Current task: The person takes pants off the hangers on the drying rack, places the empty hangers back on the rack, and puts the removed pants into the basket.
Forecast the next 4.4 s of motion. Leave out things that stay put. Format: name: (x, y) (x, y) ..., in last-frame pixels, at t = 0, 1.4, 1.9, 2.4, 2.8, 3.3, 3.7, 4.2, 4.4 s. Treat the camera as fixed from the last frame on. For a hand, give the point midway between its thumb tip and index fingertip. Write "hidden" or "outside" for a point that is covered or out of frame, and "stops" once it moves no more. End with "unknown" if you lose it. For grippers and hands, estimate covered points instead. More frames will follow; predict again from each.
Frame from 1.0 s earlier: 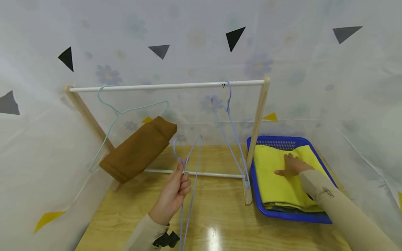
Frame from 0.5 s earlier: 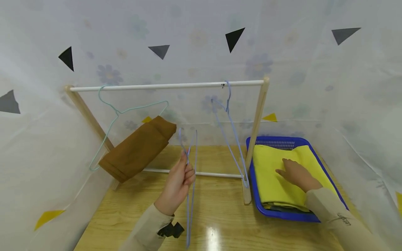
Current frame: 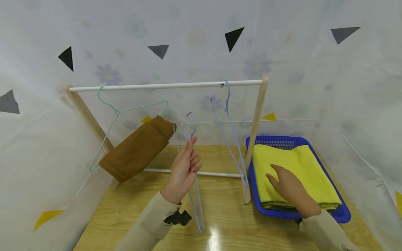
light blue wire hanger: (195, 164) (206, 136) (205, 136) (207, 136) (213, 136) (218, 134) (211, 134) stops
left hand: (195, 138) (202, 105) (201, 109) (207, 110) (213, 113) (216, 117) (209, 138) (200, 161) (198, 166)
right hand: (271, 172) (268, 186) (266, 188) (267, 190) (267, 192) (268, 191) (282, 174) (291, 103) (274, 84)

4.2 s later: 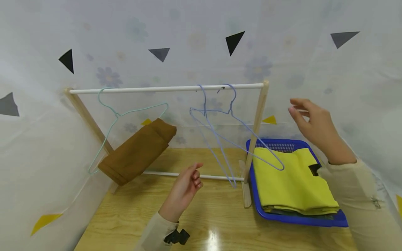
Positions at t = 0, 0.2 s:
right hand: (292, 106) (275, 87)

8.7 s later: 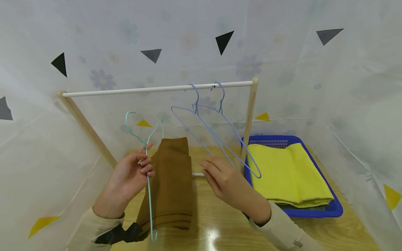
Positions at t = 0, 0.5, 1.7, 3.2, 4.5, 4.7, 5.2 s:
mint green wire hanger: (150, 166) (150, 165) (147, 172) (146, 175) (147, 185) stops
brown folded pants: (170, 185) (169, 185) (170, 187) (176, 180) (178, 173) (178, 171) (179, 169)
left hand: (152, 148) (151, 148) (147, 147) (139, 163) (139, 175) stops
right hand: (203, 166) (194, 184) (182, 183) (184, 166) (187, 159) (188, 157) (189, 155)

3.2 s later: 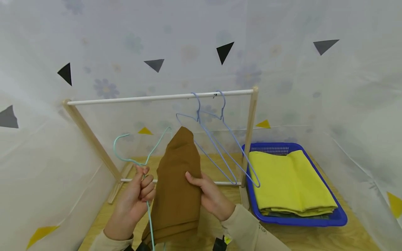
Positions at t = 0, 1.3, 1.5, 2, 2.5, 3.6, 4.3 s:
mint green wire hanger: (149, 181) (149, 192) (149, 192) (150, 193) (149, 196) (138, 198) (148, 192)
brown folded pants: (178, 187) (180, 179) (180, 178) (181, 176) (184, 174) (188, 176) (191, 174)
left hand: (142, 169) (141, 181) (141, 182) (142, 182) (143, 185) (148, 195) (149, 195)
right hand: (186, 172) (189, 166) (190, 163) (191, 161) (193, 160) (201, 155) (206, 156)

